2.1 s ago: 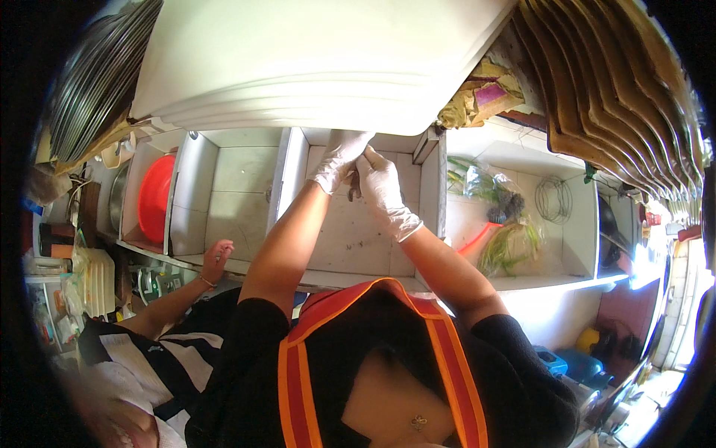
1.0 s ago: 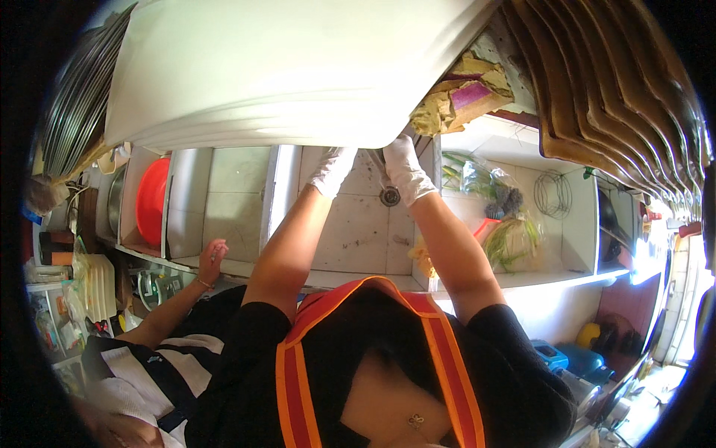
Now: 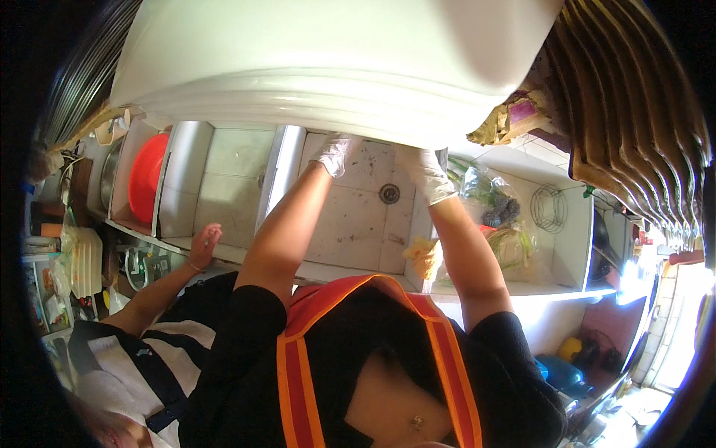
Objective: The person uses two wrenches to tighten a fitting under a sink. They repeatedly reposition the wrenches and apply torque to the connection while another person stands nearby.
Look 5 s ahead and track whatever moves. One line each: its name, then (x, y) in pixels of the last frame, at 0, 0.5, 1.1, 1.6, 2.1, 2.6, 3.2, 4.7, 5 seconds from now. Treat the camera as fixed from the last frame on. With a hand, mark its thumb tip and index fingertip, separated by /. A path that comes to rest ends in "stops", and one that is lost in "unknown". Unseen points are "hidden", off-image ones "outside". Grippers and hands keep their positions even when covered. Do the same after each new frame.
large silver open-end wrench: hidden hidden hidden (357, 151) (351, 159) (353, 155) (370, 157) (374, 153) (360, 144)
small dark rusty open-end wrench: hidden hidden (377, 156) (373, 152) (373, 152) (374, 153) hidden (399, 150) (403, 154)
left hand: (367, 111)/(363, 106) (373, 125)/(363, 125) (376, 124)/(374, 124) (364, 120)/(366, 117) (365, 99)/(370, 98) (369, 100)/(373, 101) (375, 106)/(378, 107) (374, 129)/(377, 150) (361, 123)/(364, 139)
right hand: (393, 126)/(395, 114) (387, 135)/(389, 137) (380, 132)/(377, 134) (379, 130)/(377, 133) (394, 113)/(382, 119) (385, 119)/(385, 131) (389, 111)/(383, 123) (384, 119)/(389, 116) (390, 123)/(392, 113)

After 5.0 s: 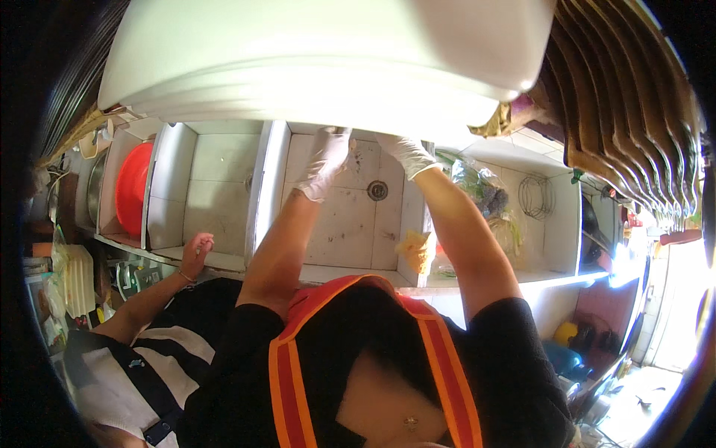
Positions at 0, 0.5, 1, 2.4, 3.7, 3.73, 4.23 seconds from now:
large silver open-end wrench: (348, 141) (348, 143) (350, 149) (361, 180) (354, 134) (354, 135) (358, 125)
small dark rusty open-end wrench: (390, 148) (396, 155) (376, 172) (363, 180) (393, 160) (394, 160) (389, 165)
left hand: (347, 119)/(351, 135) (353, 131)/(358, 150) (356, 158)/(364, 171) (360, 198)/(365, 189) (357, 134)/(366, 138) stops
right hand: (376, 119)/(377, 109) (389, 126)/(384, 141) (370, 170)/(366, 165) (361, 180)/(348, 189) (391, 161)/(378, 166) (391, 161)/(378, 166) (385, 168)/(374, 173)

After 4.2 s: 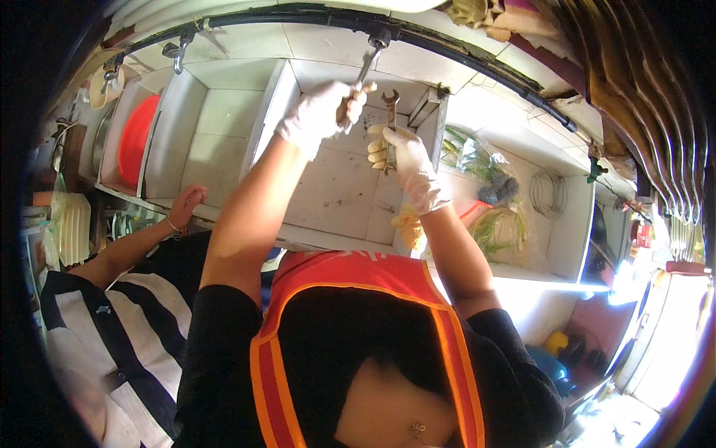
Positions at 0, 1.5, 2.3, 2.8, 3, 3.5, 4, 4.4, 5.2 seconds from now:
large silver open-end wrench: (361, 81) (354, 70) (343, 73) (335, 75) (341, 74) (337, 69) (329, 80) (322, 88) (351, 71)
small dark rusty open-end wrench: (390, 127) (368, 79) (375, 86) (379, 90) (386, 90) (387, 77) (389, 81) (388, 76) (386, 65)
left hand: (358, 88)/(370, 94) (352, 84)/(357, 86) (356, 87)/(361, 90) (339, 74)/(337, 70) (346, 77)/(345, 76) (338, 68)/(342, 72) (333, 64)/(333, 64) (331, 85)/(335, 93) (350, 86)/(350, 91)
right hand: (386, 128)/(373, 134) (368, 76)/(355, 85) (363, 50)/(358, 56) (383, 89)/(367, 97) (386, 90)/(374, 100) (387, 80)/(381, 95) (386, 82)/(386, 82) (374, 65)/(365, 63) (372, 66)/(372, 77)

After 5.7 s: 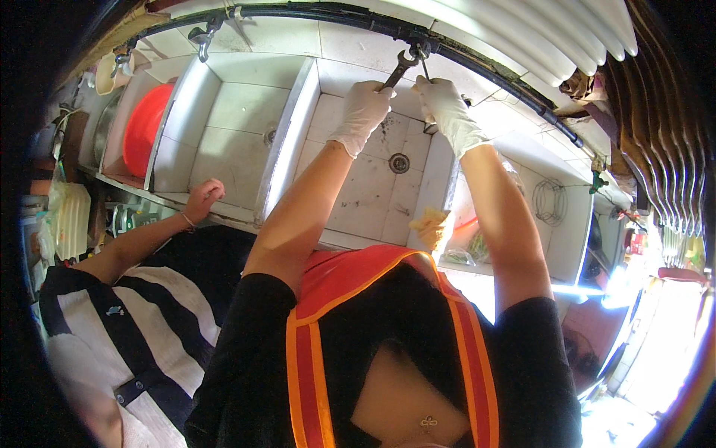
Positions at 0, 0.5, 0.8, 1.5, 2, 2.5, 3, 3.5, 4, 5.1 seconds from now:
large silver open-end wrench: (392, 81) (387, 83) (386, 80) (389, 71) (391, 96) (392, 110) (378, 99) (387, 82) (388, 81) (384, 86)
small dark rusty open-end wrench: (426, 76) (426, 74) (424, 73) (417, 81) (414, 91) (414, 89) (413, 87) (423, 85) (436, 114) (423, 90)
left hand: (391, 92)/(392, 97) (389, 82)/(395, 92) (388, 79)/(393, 91) (390, 77)/(385, 88) (414, 76)/(409, 86) (411, 87)/(411, 89) (397, 85)/(393, 86) (397, 78)/(394, 94) (401, 67)/(400, 87) (394, 69)/(396, 84)
right hand: (415, 76)/(413, 92) (414, 74)/(411, 89) (414, 77)/(409, 91) (412, 76)/(412, 98) (415, 82)/(407, 100) (414, 83)/(402, 97) (419, 80)/(407, 100) (430, 89)/(420, 107) (441, 116)/(429, 132) (420, 75)/(424, 80)

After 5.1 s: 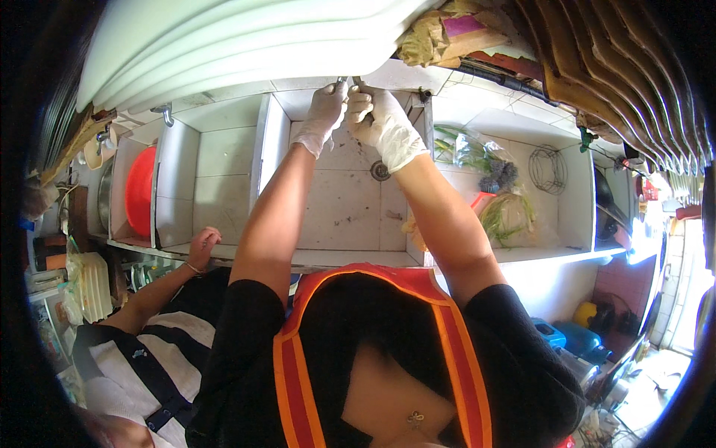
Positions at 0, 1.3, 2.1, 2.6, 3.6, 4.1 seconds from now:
large silver open-end wrench: (337, 103) (349, 112) hidden hidden hidden hidden
small dark rusty open-end wrench: (364, 99) (349, 95) (363, 80) (356, 89) (345, 119) (340, 119)
left hand: (341, 84)/(348, 97) (349, 114)/(357, 120) (383, 96)/(391, 102) (375, 104)/(381, 105) (375, 115)/(380, 114) (372, 122)/(374, 119)
right hand: (358, 85)/(359, 89) (360, 86)/(347, 98) (356, 103)/(364, 101) (355, 86)/(347, 100) (347, 75)/(345, 86) (339, 72)/(344, 84)

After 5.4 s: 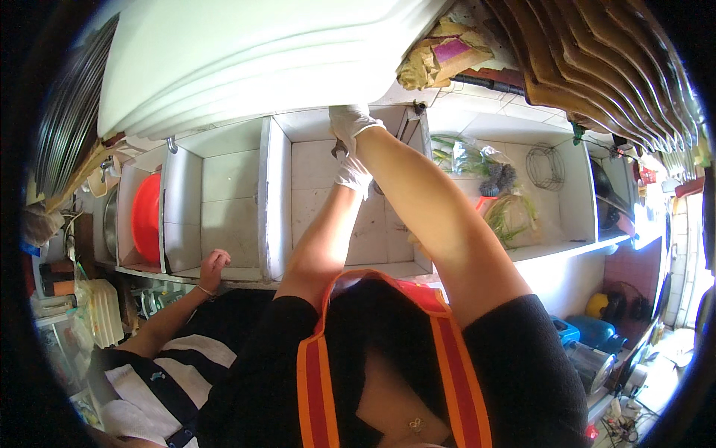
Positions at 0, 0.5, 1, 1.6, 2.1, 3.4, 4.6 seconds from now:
large silver open-end wrench: hidden (354, 144) (349, 129) (351, 137) (336, 142) (341, 156) (381, 150)
small dark rusty open-end wrench: (339, 139) (382, 152) (365, 132) (356, 139) (330, 162) hidden (333, 111)
medium steel open-end wrench: hidden hidden hidden (363, 160) (366, 159) (401, 176) (385, 161)
left hand: (347, 123)/(365, 128) (349, 149)/(359, 169) (351, 135)/(356, 145) (349, 158)/(345, 162) (344, 166)/(342, 165) (348, 167)/(355, 165) (339, 123)/(335, 115)
right hand: (330, 127)/(336, 118) (367, 136)/(369, 145) (353, 120)/(353, 126) (353, 135)/(350, 140) (359, 141)/(351, 145) (396, 165)/(383, 173) (382, 135)/(358, 146)

